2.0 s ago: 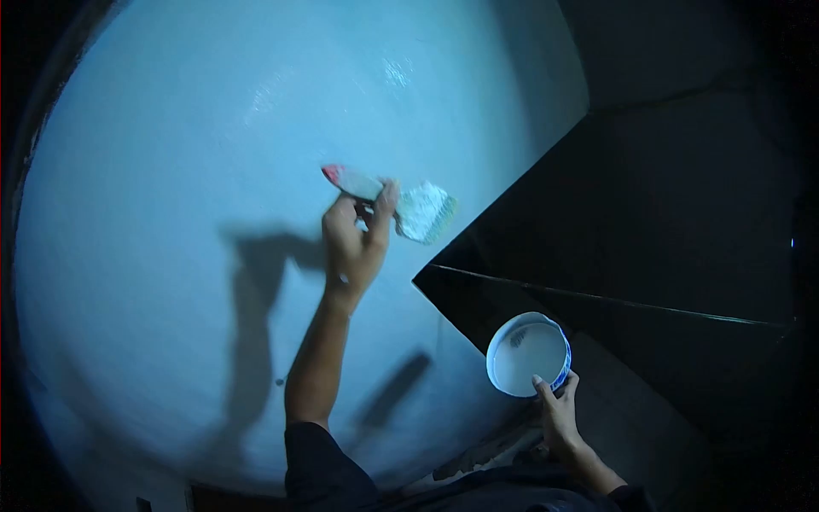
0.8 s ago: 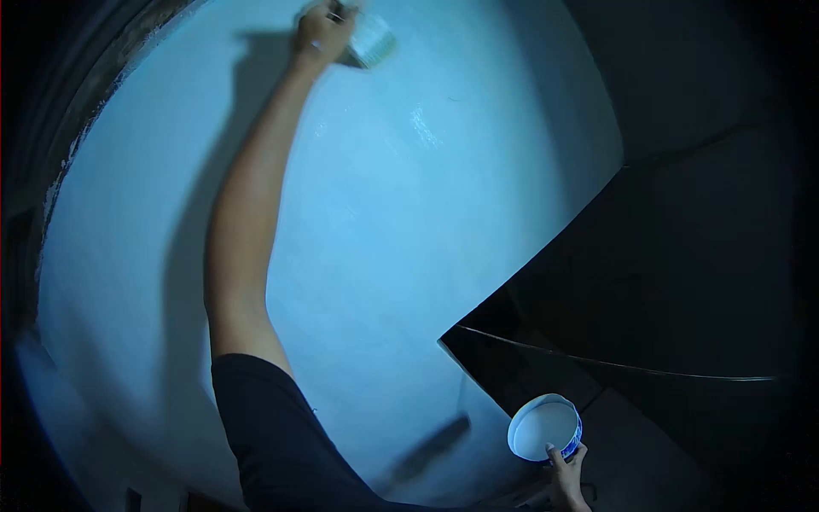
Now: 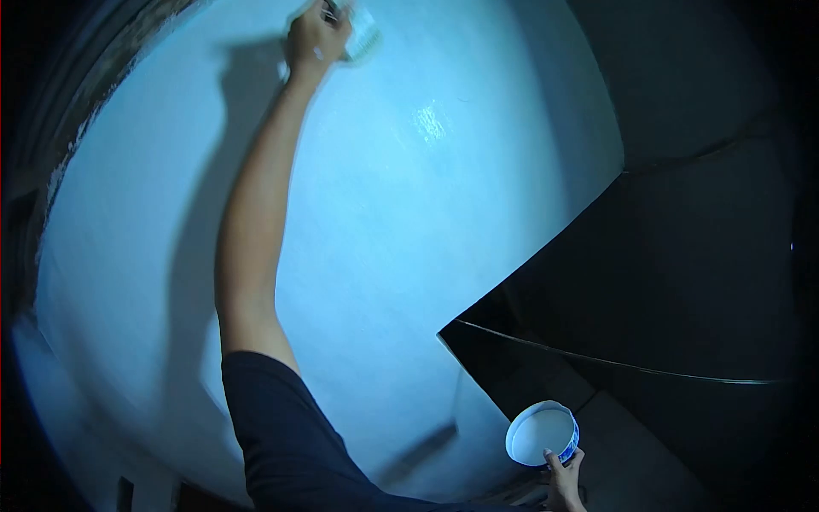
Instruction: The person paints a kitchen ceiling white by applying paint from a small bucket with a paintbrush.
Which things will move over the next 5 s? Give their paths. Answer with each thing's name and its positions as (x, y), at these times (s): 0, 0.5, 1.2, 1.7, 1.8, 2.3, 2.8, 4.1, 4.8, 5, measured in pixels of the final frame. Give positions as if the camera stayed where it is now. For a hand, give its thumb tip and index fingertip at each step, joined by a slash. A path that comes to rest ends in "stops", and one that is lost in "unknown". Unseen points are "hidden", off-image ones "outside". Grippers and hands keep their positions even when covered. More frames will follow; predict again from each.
paintbrush with red-tipped handle: (346, 22) (512, 211) (449, 91) (427, 131) (411, 116) (480, 241) (504, 311) (482, 323) (482, 354) (443, 321)
left hand: (351, 8)/(342, 13) (516, 206)/(513, 199) (453, 100)/(455, 94) (441, 140)/(431, 135) (425, 125)/(419, 118) (487, 240)/(490, 234) (501, 311)/(507, 305) (482, 331)/(485, 323) (481, 355)/(483, 348) (445, 328)/(448, 320)

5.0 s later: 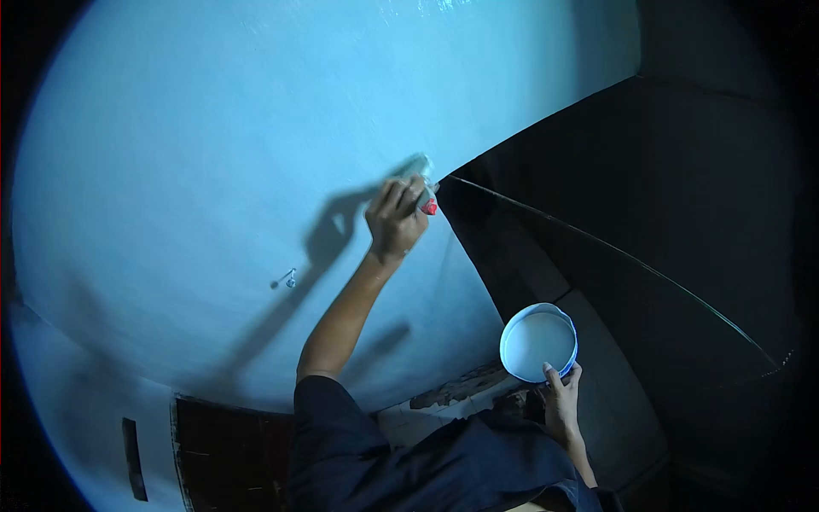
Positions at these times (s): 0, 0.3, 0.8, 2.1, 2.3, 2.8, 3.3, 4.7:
paintbrush with red-tipped handle: (420, 183) (437, 215) (465, 286) (532, 323) (534, 308) (461, 76) (465, 160) (421, 24)
small blue and white paint bucket: (539, 343) (538, 344) (530, 343) (538, 334) (542, 326) stops
left hand: (422, 194)/(426, 181) (445, 226)/(447, 219) (469, 281)/(464, 283) (523, 329)/(526, 318) (525, 314)/(529, 302) (478, 74)/(467, 67) (469, 152)/(465, 145) (436, 22)/(435, 15)
right hand: (549, 365)/(562, 358) (549, 366)/(561, 358) (545, 365)/(555, 352) (547, 360)/(558, 348) (551, 352)/(564, 341) (551, 356)/(565, 347) stops

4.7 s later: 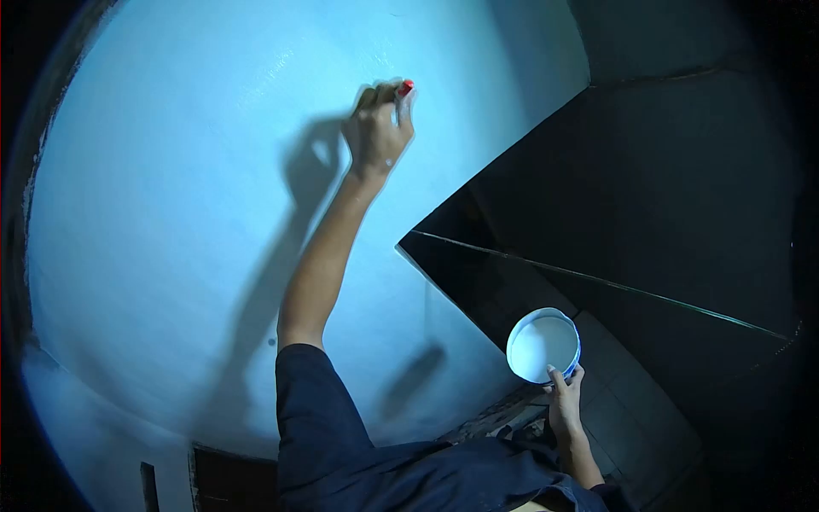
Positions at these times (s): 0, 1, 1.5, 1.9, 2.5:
paintbrush with red-tipped handle: (398, 102) (505, 168) (453, 63) (482, 159) (466, 290)
small blue and white paint bucket: (544, 346) (545, 348) (544, 347) (543, 347) (524, 325)
left hand: (410, 99)/(408, 93) (512, 161)/(507, 154) (471, 77)/(475, 69) (489, 156)/(480, 153) (469, 276)/(468, 280)
right hand: (551, 368)/(565, 360) (550, 368)/(567, 361) (551, 369)/(567, 361) (550, 370)/(566, 359) (539, 345)/(551, 330)

